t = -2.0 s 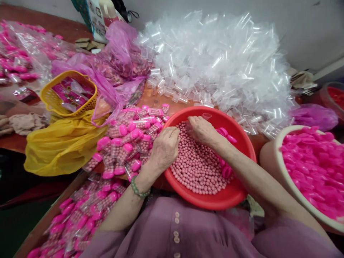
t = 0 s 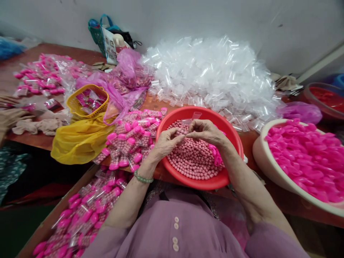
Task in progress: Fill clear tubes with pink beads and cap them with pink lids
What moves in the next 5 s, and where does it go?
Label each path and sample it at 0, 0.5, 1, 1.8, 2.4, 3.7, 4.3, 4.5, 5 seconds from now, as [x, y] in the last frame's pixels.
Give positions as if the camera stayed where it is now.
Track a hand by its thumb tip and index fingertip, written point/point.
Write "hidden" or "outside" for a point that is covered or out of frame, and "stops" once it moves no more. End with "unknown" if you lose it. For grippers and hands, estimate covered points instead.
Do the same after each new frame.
bright pink lid: hidden hidden hidden [206, 132] [198, 130] [193, 132] [189, 120] [187, 122] [186, 125]
left hand: [188, 136]/[186, 134] [192, 142]/[188, 138] [195, 139]/[191, 136] [189, 141]/[187, 130] [187, 141]/[190, 128] [180, 125]/[184, 125] [188, 138]/[190, 129] [187, 136]/[189, 129] [184, 136]/[187, 133]
right hand: [187, 137]/[190, 134] [199, 125]/[200, 125] [212, 131]/[210, 130] [206, 136]/[206, 136] [201, 127]/[202, 123] [192, 136]/[196, 132] [188, 121]/[189, 117] [187, 122]/[187, 118] [185, 126]/[185, 122]

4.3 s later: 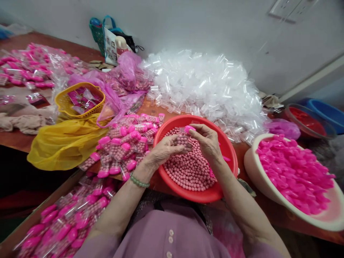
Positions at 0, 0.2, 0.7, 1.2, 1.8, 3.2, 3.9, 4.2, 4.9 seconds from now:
clear plastic tube: [183, 140] [182, 140] [181, 142] [181, 141] [180, 141] [176, 141] [173, 144] hidden hidden
bright pink lid: [189, 129] [188, 131] [186, 134] [187, 131] [182, 133] [178, 135] [173, 139] hidden hidden
left hand: [188, 148]/[190, 139] [187, 146]/[189, 138] [184, 146]/[186, 142] [183, 140]/[187, 140] [189, 146]/[190, 139] [183, 141]/[187, 138] [175, 130]/[176, 138] [169, 132]/[172, 137] [177, 139]/[179, 137]
right hand: [189, 130]/[189, 126] [188, 131]/[188, 128] [186, 136]/[185, 131] [187, 132]/[188, 129] [183, 132]/[185, 131] [174, 148]/[176, 131] [170, 150]/[170, 134] [168, 151]/[164, 133] [190, 135]/[191, 129]

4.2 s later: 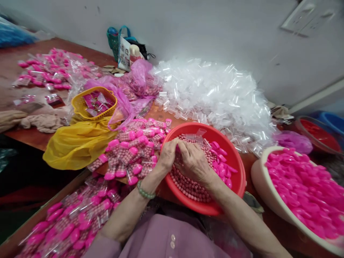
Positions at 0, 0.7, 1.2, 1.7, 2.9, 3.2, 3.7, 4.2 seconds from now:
clear plastic tube: hidden [194, 138] [198, 144] [197, 158] [193, 153] stops
left hand: [177, 140]/[181, 145] [185, 147]/[187, 145] [186, 155]/[183, 156] [186, 155]/[183, 156] [194, 159]/[197, 147] [198, 157]/[198, 155] [199, 159]/[201, 156] [199, 160]/[193, 159]
right hand: [176, 159]/[174, 141] [197, 143]/[198, 137] [196, 149]/[197, 141] [195, 163]/[195, 156] [193, 163]/[185, 152] [195, 159]/[189, 153] [195, 161]/[192, 153] [195, 159]/[198, 156]

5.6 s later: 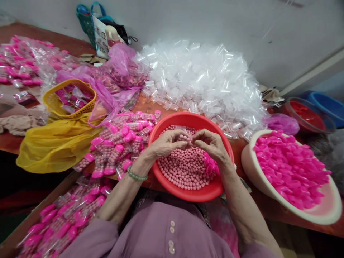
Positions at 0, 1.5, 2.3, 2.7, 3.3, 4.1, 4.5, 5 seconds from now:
clear plastic tube: [185, 138] [177, 137] [175, 136] [176, 138] [173, 139] [172, 140] [174, 139] [175, 141]
bright pink lid: hidden hidden [200, 143] [198, 137] [186, 134] [181, 137] [188, 132] [181, 137]
left hand: [191, 144]/[191, 140] [180, 134]/[181, 133] [180, 133]/[179, 133] [181, 135]/[180, 134] [180, 135]/[180, 133] [181, 139]/[179, 135] [184, 146]/[184, 140] [182, 150]/[182, 148]
right hand: [193, 141]/[193, 141] [206, 137]/[204, 139] [197, 145]/[197, 144] [196, 139]/[195, 136] [189, 134]/[193, 130] [179, 140]/[177, 134] [186, 132]/[186, 128] [181, 138]/[178, 130]

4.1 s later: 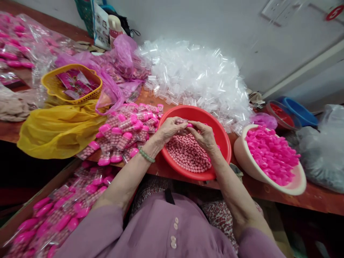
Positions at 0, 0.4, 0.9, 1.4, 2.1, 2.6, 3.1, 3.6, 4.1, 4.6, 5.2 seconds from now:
bright pink lid: [189, 125] [196, 120] [191, 124] [188, 124] [185, 123] [184, 122] [186, 123] [181, 122] hidden hidden hidden
clear plastic tube: hidden hidden hidden hidden hidden hidden hidden hidden [192, 129] [180, 123] [181, 125]
left hand: [192, 124]/[187, 123] [194, 131]/[192, 127] [191, 135]/[191, 134] [192, 135]/[187, 134] [194, 131]/[189, 133] [193, 130]/[189, 130] [195, 129]/[189, 134] [187, 126]/[185, 127] [157, 116]/[157, 108] [175, 122]/[179, 121] [178, 133]/[174, 131]
right hand: [188, 127]/[185, 122] [196, 119]/[194, 117] [191, 124]/[188, 118] [189, 124]/[186, 119] [178, 139]/[184, 116] [177, 137]/[182, 117] [178, 136]/[184, 119] [180, 136]/[186, 112] [193, 129]/[192, 130] [179, 124]/[179, 121] [179, 125]/[177, 123]

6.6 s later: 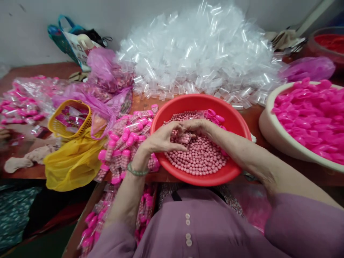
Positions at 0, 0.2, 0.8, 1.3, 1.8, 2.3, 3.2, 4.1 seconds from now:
clear plastic tube: [183, 136] [185, 132] [179, 125] [184, 128] [180, 126] [175, 125] [173, 127] [170, 128]
left hand: [188, 146]/[186, 131] [187, 137]/[186, 128] [185, 128]/[183, 126] [193, 133]/[190, 125] [186, 136]/[185, 118] [176, 131]/[180, 120] [184, 129]/[179, 128] [180, 127]/[178, 123]
right hand: [180, 133]/[177, 136] [178, 132]/[177, 135] [181, 130]/[184, 130] [183, 127]/[182, 128] [192, 118]/[192, 119] [199, 114]/[198, 116] [208, 114]/[204, 112] [190, 118]/[192, 113]

